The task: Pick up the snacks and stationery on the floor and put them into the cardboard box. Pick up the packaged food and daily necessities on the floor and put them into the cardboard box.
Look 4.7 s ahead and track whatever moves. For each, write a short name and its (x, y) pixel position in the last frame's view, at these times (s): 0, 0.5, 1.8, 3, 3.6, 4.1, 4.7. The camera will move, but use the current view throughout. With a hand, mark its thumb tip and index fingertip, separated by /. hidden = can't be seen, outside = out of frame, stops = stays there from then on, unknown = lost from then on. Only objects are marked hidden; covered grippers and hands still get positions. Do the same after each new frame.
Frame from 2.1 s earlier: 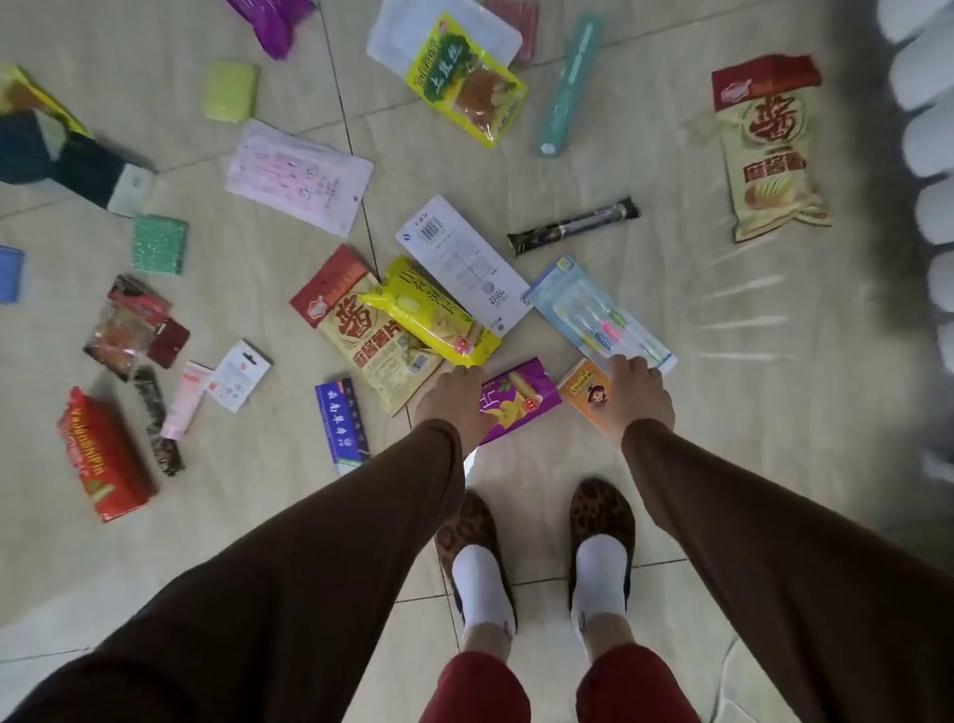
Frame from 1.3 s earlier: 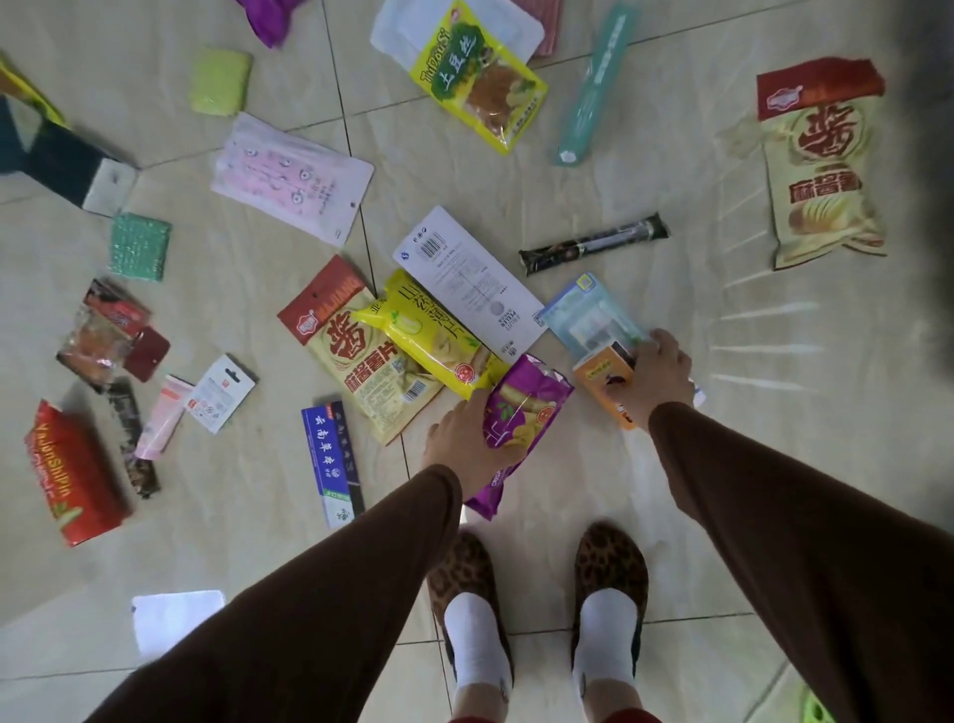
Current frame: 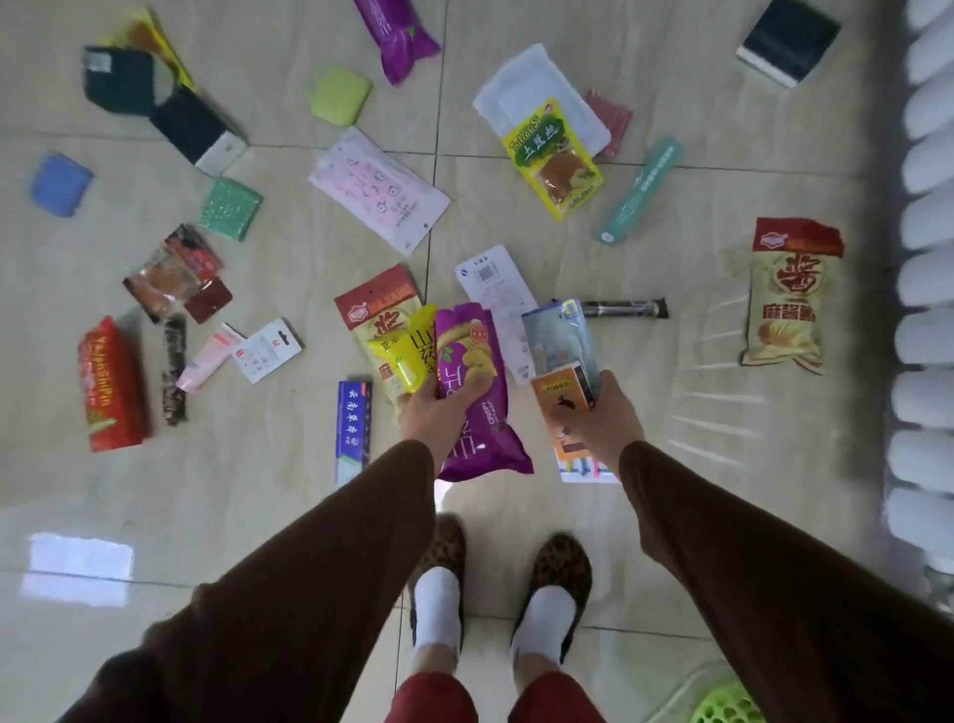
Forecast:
purple snack bag: (474, 395) (119, 608) outside outside outside outside hidden
yellow snack bag: (408, 350) outside outside outside outside stops
small orange box: (565, 408) (233, 524) outside outside outside hidden hidden
light blue pack of colored pens: (566, 365) (189, 459) outside outside outside stops
left hand: (492, 377)/(468, 379) outside/(46, 608) outside outside outside outside outside
right hand: (549, 417)/(582, 402) (131, 582)/(208, 480) outside outside outside outside outside

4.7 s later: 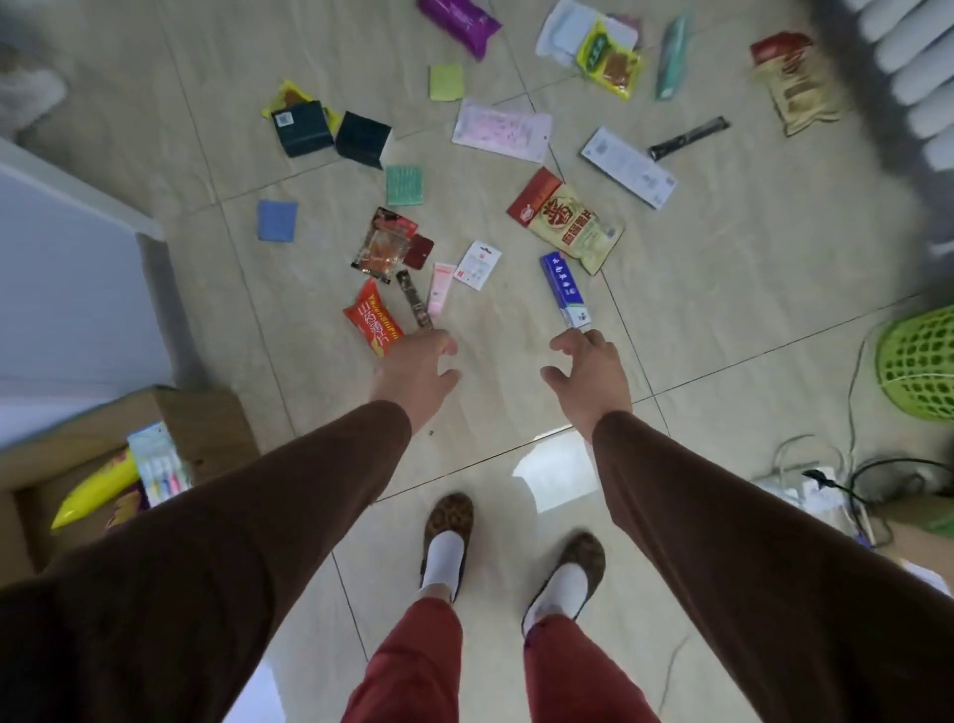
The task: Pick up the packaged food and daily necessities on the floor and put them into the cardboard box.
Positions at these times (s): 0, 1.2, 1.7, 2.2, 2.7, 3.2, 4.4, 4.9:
black stick packet: (689, 139) (689, 139) (679, 144) (676, 48) (675, 51) (673, 29) (636, 47) (674, 67)
teal toothpaste box: (672, 57) (672, 57) (672, 57) (672, 57) (670, 65) (667, 36) (629, 53) (667, 73)
yellow and green shredded potato pouch: (610, 58) (610, 58) (610, 58) (610, 58) (611, 59) (590, 32) (608, 130) (650, 128)
white plastic pouch: (578, 33) (578, 33) (578, 33) (578, 33) (578, 33) (576, 35) (592, 129) (628, 128)
left hand: (458, 370)/(451, 353) (665, 111)/(652, 104) (642, 131)/(626, 124) (631, 93)/(619, 88) (621, 67)/(597, 82) (599, 35)/(573, 66) (614, 121)/(596, 155) (652, 135)/(646, 136)
right hand: (550, 366)/(555, 345) (723, 97)/(720, 87) (698, 133)/(687, 121) (677, 54)/(686, 51) (659, 69)/(676, 64) (663, 45)/(667, 35) (627, 49)/(630, 57) (663, 80)/(667, 70)

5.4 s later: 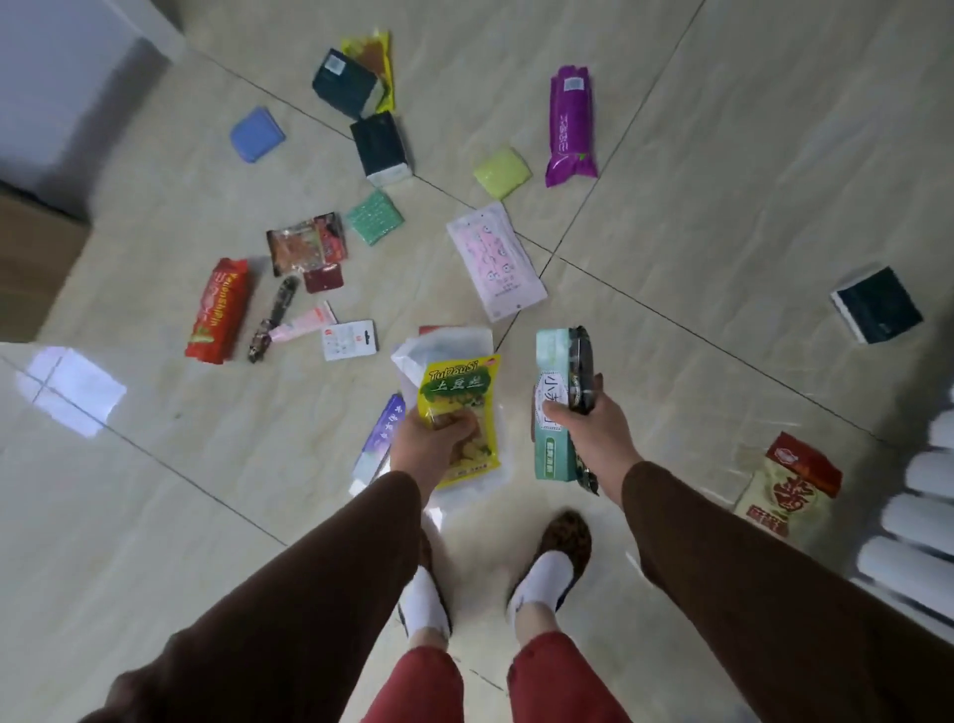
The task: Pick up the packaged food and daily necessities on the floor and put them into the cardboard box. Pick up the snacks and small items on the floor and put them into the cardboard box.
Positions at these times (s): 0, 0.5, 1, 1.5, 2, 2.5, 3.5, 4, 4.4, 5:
black stick packet: (581, 391) (282, 378) outside outside outside outside outside stops
teal toothpaste box: (555, 404) (229, 405) outside outside outside outside outside outside stops
yellow and green shredded potato pouch: (459, 419) (129, 448) outside outside outside outside outside stops
white plastic pouch: (446, 380) (111, 410) outside outside outside outside outside stops
left hand: (471, 427)/(462, 418) (84, 468)/(81, 456) outside outside outside outside outside outside (6, 393)/(39, 370) (268, 444)/(292, 407)
right hand: (543, 406)/(557, 395) (154, 418)/(191, 398) outside outside outside outside outside outside (58, 478)/(113, 459) (340, 486)/(380, 466)

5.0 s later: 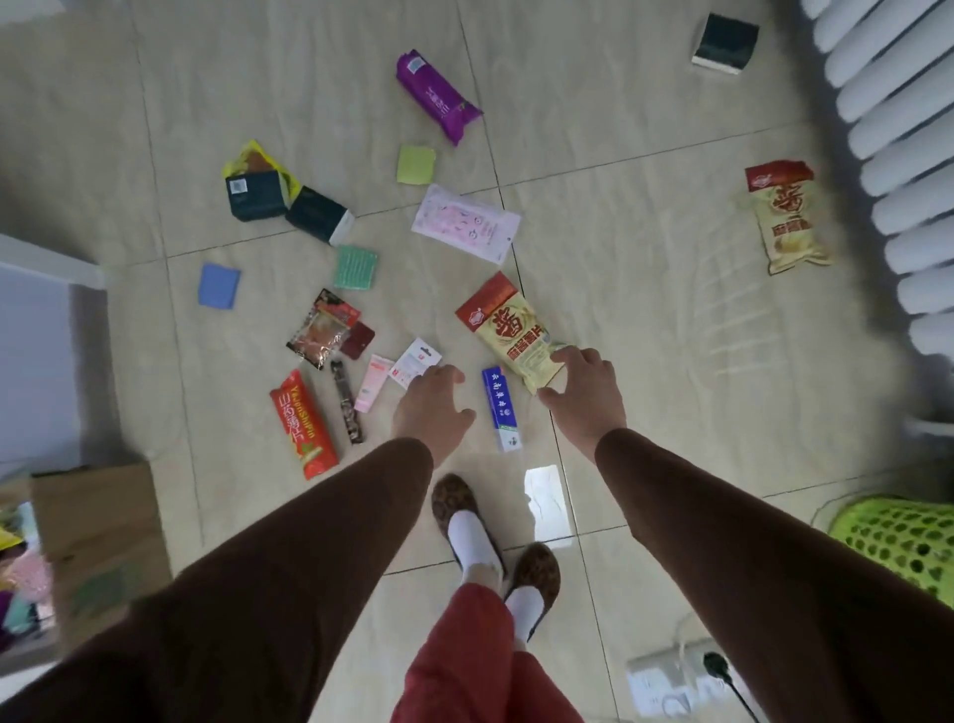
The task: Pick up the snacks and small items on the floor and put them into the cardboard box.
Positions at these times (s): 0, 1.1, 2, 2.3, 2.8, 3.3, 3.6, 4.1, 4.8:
blue toothpaste box: (501, 407) (482, 372) (430, 344) (421, 327) (337, 379) (139, 674) outside outside outside
small white card packet: (414, 362) (414, 362) (430, 348) (436, 343) (385, 407) (216, 693) outside outside outside
red and cream chip bag: (511, 329) (502, 330) (465, 259) (467, 281) (433, 309) (299, 487) (203, 593) (38, 652) outside
pale pink printed pouch: (467, 224) (467, 224) (455, 205) (449, 216) hidden hidden hidden hidden hidden
left hand: (471, 407)/(460, 376) (494, 381)/(473, 376) (438, 357)/(413, 342) (435, 341)/(409, 331) (376, 384)/(333, 387) (196, 644)/(152, 675) outside outside outside
right hand: (544, 388)/(554, 357) (508, 330)/(515, 327) (459, 257)/(483, 228) (459, 275)/(469, 265) (420, 310)/(428, 289) (250, 536)/(257, 500) (107, 684)/(123, 632) outside outside

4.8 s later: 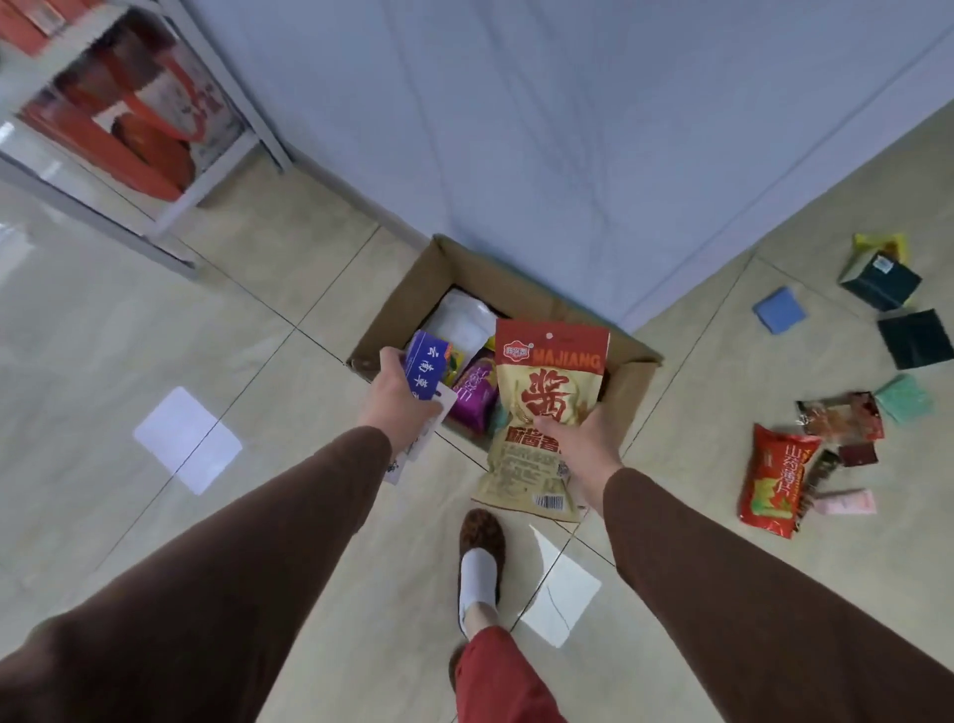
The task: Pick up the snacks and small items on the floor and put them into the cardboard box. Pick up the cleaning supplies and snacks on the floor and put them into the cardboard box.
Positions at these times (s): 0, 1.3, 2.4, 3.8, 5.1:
blue toothpaste box: (425, 367) (454, 353) stops
small white card packet: (425, 425) (474, 384) hidden hidden hidden
red and cream chip bag: (541, 417) (476, 372) stops
purple snack bag: outside outside outside outside (899, 341)
yellow-green sponge: outside outside outside outside (919, 413)
green sponge: (902, 398) (902, 398) (902, 398) (902, 398) (919, 409)
left hand: (443, 406)/(412, 363) (628, 445)/(622, 394) outside outside (916, 412)/(889, 401)
right hand: (530, 418)/(559, 414) (700, 531)/(739, 528) outside outside (925, 334)/(910, 314)

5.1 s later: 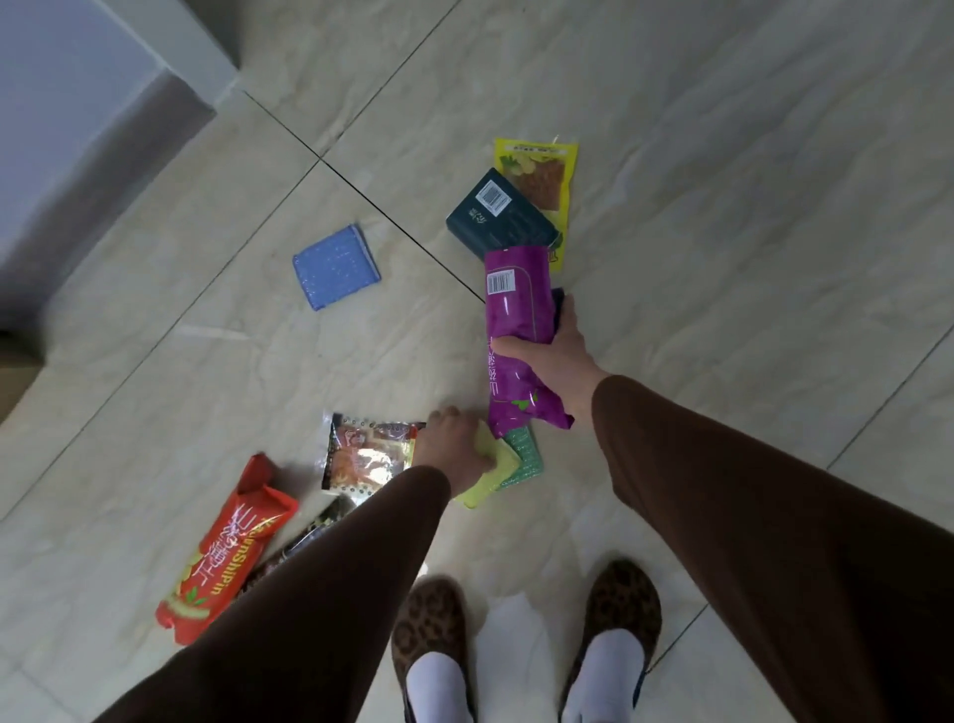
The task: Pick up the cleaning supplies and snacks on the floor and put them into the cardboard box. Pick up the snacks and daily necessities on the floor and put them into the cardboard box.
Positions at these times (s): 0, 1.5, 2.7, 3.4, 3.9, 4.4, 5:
purple snack bag: (523, 338) outside outside outside stops
yellow-green sponge: (489, 468) outside outside outside outside stops
green sponge: (520, 455) outside outside hidden hidden hidden hidden
dark green tissue pack: (556, 309) hidden hidden outside stops
left hand: (492, 463)/(477, 436) outside outside outside outside outside outside
right hand: (485, 338)/(552, 294) outside outside outside outside outside outside

